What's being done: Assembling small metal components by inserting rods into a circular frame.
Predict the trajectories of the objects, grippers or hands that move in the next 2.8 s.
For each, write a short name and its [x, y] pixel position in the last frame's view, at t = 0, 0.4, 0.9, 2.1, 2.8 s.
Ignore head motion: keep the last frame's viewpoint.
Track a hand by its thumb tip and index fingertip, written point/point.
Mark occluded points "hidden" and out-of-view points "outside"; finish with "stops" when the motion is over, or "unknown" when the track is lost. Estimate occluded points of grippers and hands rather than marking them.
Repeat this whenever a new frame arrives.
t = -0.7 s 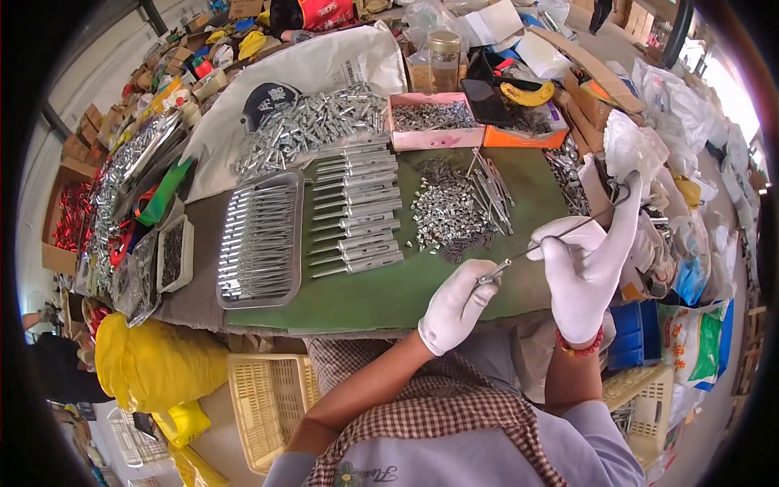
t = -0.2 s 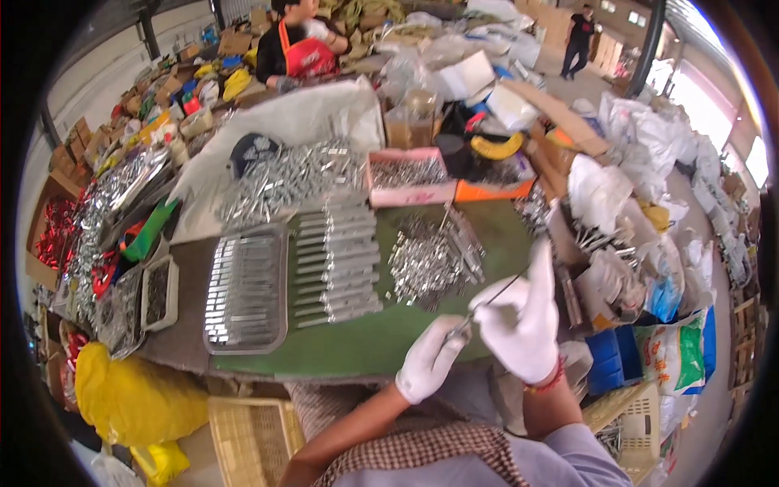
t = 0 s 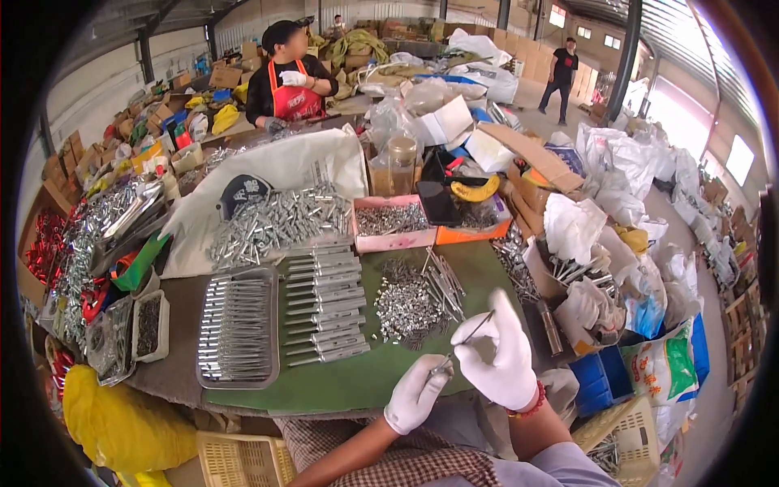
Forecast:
small silver metal tube component: [441, 369] [444, 366] [450, 365] [425, 368] [437, 364]
right hand: [464, 346]/[492, 282] [466, 343]/[461, 308] [483, 333]/[489, 315] [446, 360]/[433, 352] [456, 345]/[448, 338]

